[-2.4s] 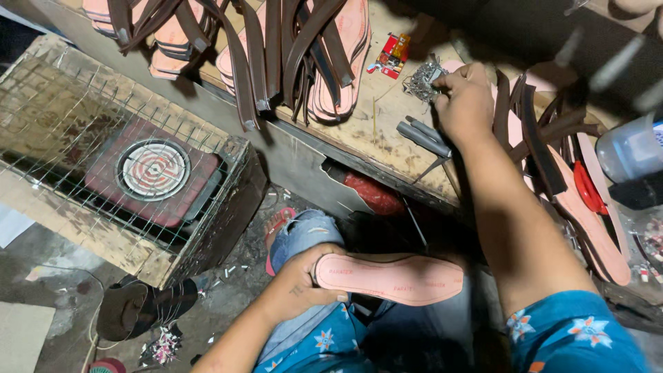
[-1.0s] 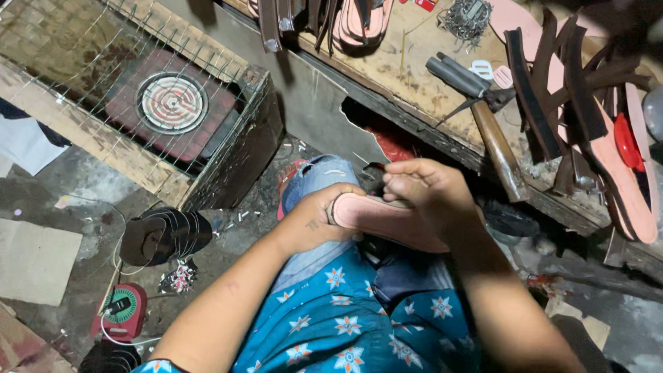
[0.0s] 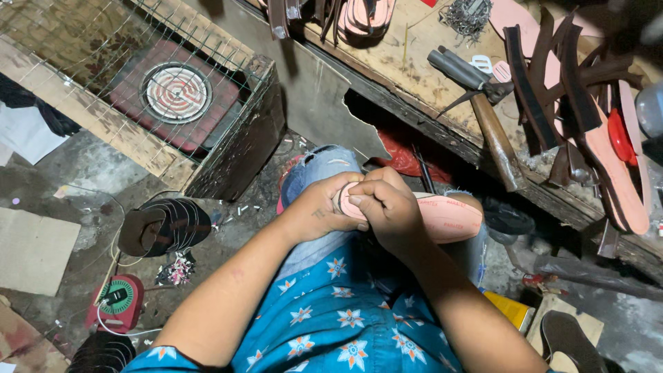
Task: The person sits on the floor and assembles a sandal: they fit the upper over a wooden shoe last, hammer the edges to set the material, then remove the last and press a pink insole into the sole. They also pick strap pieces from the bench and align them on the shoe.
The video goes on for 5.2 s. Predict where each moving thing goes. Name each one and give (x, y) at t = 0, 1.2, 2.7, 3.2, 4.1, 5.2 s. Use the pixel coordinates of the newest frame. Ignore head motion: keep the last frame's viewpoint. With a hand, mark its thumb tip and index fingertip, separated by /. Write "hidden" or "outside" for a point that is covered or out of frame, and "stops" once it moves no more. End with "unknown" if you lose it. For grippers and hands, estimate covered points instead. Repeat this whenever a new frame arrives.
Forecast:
wooden shoe last with pink insole: (410, 216) (411, 215) (406, 211) (405, 210) (399, 206) (406, 206)
cobbler's hammer with wooden handle: (491, 132) (491, 132) (541, 140) (522, 156) (423, 216) (377, 180)
right hand: (356, 199)/(355, 193) (348, 200)/(350, 192) (553, 163)/(547, 141) (536, 189)/(541, 174) (410, 252)/(421, 225) (362, 202)/(376, 179)

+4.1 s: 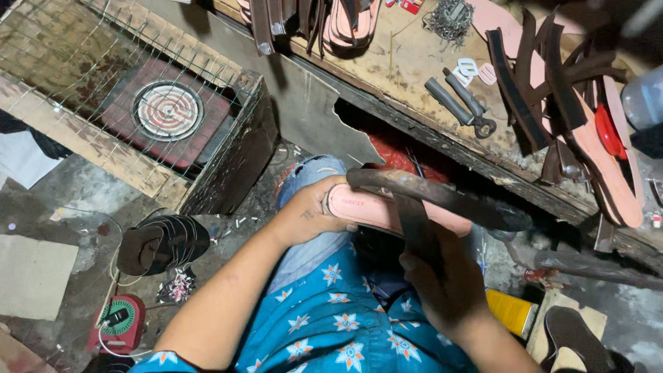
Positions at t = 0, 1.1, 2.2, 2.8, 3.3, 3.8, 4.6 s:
cobbler's hammer with wooden handle: (416, 223) (369, 188) (341, 187) (374, 195) (377, 215) (376, 212) (427, 158)
right hand: (406, 258)/(415, 230) (356, 211)/(369, 187) (337, 203)/(351, 186) (366, 217)/(379, 194) (381, 246)/(389, 204) (388, 250)/(398, 205) (434, 193)/(442, 155)

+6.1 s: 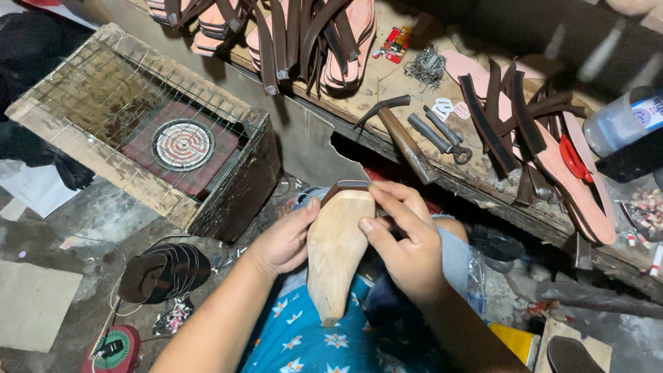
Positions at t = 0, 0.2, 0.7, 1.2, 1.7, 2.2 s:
wooden shoe last with pink insole: (338, 249) (336, 252) (327, 240) (302, 212) (280, 197) (285, 210)
left hand: (314, 199)/(351, 205) (314, 205)/(351, 209) (326, 206)/(329, 191) (251, 182)/(272, 176) (221, 173)/(243, 162) (214, 184)/(239, 166)
right hand: (366, 226)/(373, 191) (360, 229)/(368, 196) (361, 220)/(370, 182) (369, 240)/(357, 222) (374, 225)/(341, 232) (352, 266)/(356, 207)

